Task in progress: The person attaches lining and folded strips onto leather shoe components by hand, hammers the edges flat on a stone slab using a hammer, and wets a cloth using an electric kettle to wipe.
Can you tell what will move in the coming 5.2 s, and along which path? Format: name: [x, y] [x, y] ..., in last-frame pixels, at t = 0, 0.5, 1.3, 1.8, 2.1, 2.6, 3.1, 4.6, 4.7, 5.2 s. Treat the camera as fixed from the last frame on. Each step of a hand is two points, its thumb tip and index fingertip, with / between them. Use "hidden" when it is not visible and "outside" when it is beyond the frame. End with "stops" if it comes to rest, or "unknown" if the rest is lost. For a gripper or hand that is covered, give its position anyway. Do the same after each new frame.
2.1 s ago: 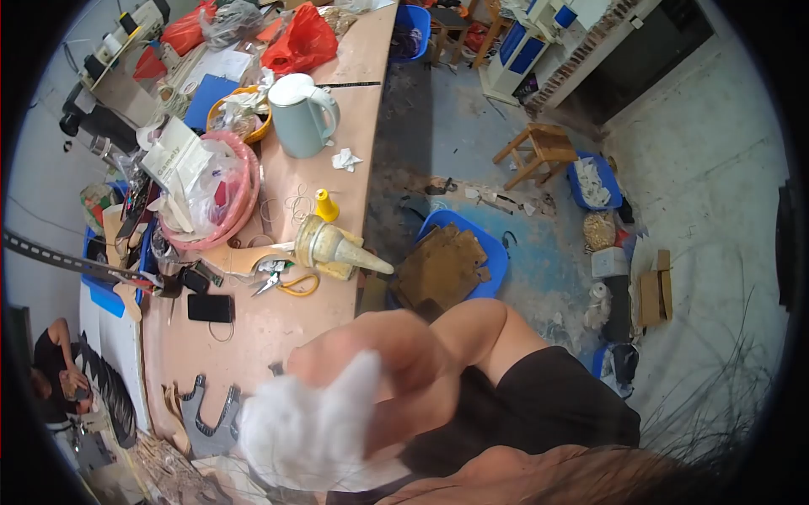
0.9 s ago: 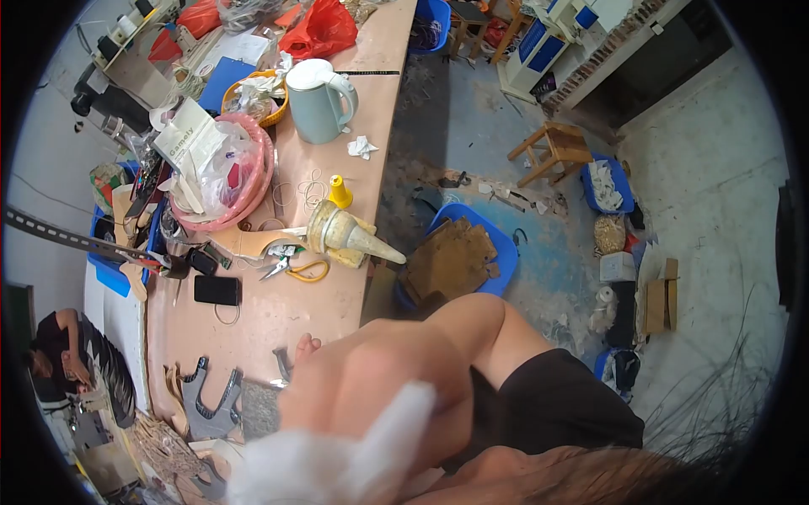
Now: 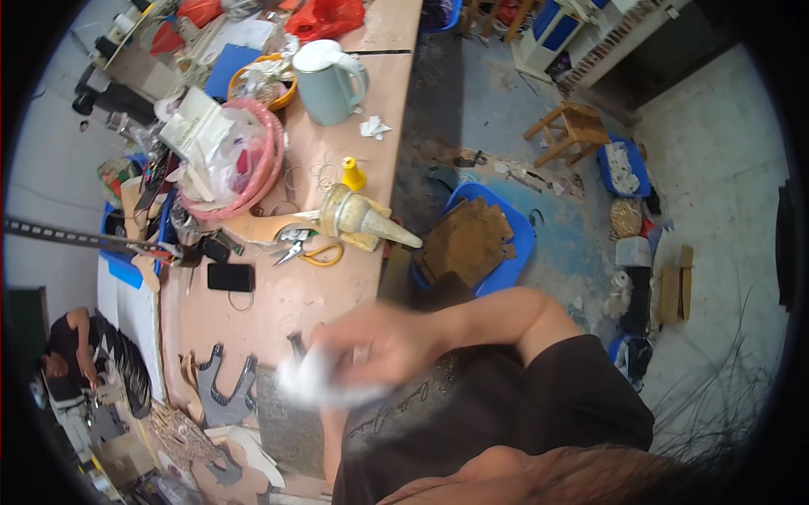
crumpled white tissue: [316, 381] [432, 243] [434, 269] [473, 243] [479, 120] hidden hidden hidden hidden hidden
white-backed leather strip: [250, 452] [250, 452] [250, 452] [250, 452] [250, 452] [251, 449] [249, 446] [329, 437] stops
left hand: [324, 342]/[321, 330] [324, 336]/[324, 326] [332, 339]/[331, 328] [316, 382]/[315, 375] [300, 427]/[299, 421] [243, 438]/[234, 442] [241, 445]/[235, 447] [317, 429]/[314, 427] stops
right hand: [340, 391]/[317, 377] [441, 244]/[433, 232] [442, 265]/[428, 250] [475, 241]/[470, 237] [500, 145]/[508, 138] [323, 382]/[315, 379] [326, 394]/[322, 394] [308, 358]/[302, 354] stops

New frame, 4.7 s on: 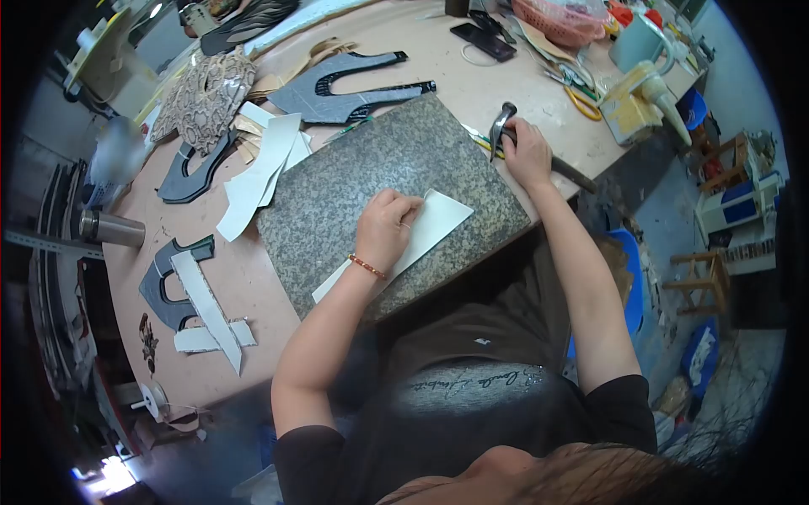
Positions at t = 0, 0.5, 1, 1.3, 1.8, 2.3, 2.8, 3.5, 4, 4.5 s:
hammer: [511, 134] [507, 133] [509, 134] [521, 110] [462, 168] [444, 203] [396, 261] [414, 203] [421, 203] [413, 210]
white-backed leather strip: [415, 237] [415, 238] [411, 238] [415, 236] [421, 230] [399, 257] [380, 286] [396, 246] [399, 239] [401, 237]
left hand: [413, 211]/[417, 203] [412, 209]/[412, 194] [411, 210]/[417, 198] [409, 217]/[419, 202] [416, 217]/[421, 199] [382, 257]/[386, 239] [357, 300]/[354, 282] [371, 258]/[373, 235] [366, 271]/[364, 254] [361, 291]/[362, 273]
right hand: [506, 136]/[510, 126] [506, 137]/[509, 127] [506, 140]/[509, 126] [511, 116]/[515, 99] [438, 179]/[440, 163] [421, 210]/[424, 197] [384, 254]/[369, 246] [384, 220]/[385, 206] [393, 219]/[394, 206] [386, 224]/[387, 212]

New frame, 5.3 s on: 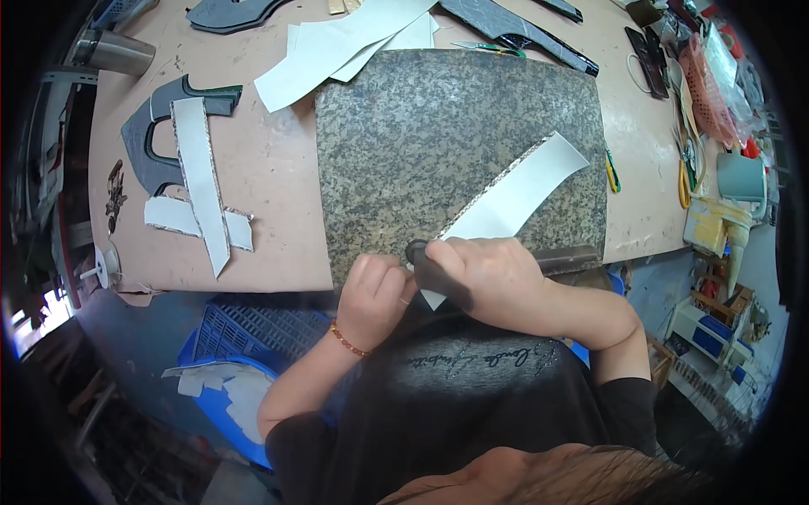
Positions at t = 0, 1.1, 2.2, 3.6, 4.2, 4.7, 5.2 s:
hammer: [442, 273] [613, 210] [596, 181] [544, 199] [528, 214] [552, 184] [538, 207]
white-backed leather strip: [496, 212] [501, 208] [536, 210] [490, 238] [485, 237] [524, 203] [514, 212]
left hand: [419, 282]/[406, 272] [403, 239]/[406, 211] [536, 198]/[555, 173] [458, 240]/[470, 225] [438, 258]/[451, 244] [477, 227]/[491, 210] [459, 247]/[472, 233]
right hand: [446, 274]/[447, 261] [598, 219]/[606, 206] [590, 189]/[601, 182] [543, 203]/[555, 192] [524, 222]/[537, 210] [540, 194]/[554, 183] [529, 209]/[543, 197]

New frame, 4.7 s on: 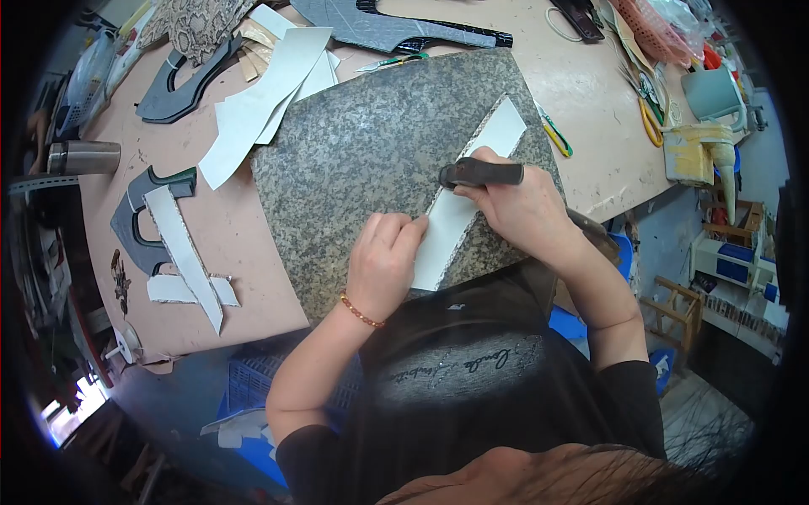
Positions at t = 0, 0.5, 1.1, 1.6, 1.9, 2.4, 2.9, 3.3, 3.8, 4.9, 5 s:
hammer: [485, 173] [470, 202] [451, 229] [410, 299] [527, 164] [566, 126] [588, 154] stops
white-backed leather strip: [458, 202] [449, 214] [449, 204] [447, 210] [439, 214] [225, 254] [160, 284] stops
left hand: [417, 239]/[422, 220] [404, 261]/[409, 246] [383, 303]/[390, 287] [378, 317]/[382, 301] [404, 320]/[396, 297] [238, 331]/[214, 329] unknown
right hand: [462, 189]/[475, 174] [446, 210]/[457, 193] [444, 240]/[438, 223] [417, 303]/[414, 288] [502, 173]/[505, 155] [574, 138]/[575, 117] unknown

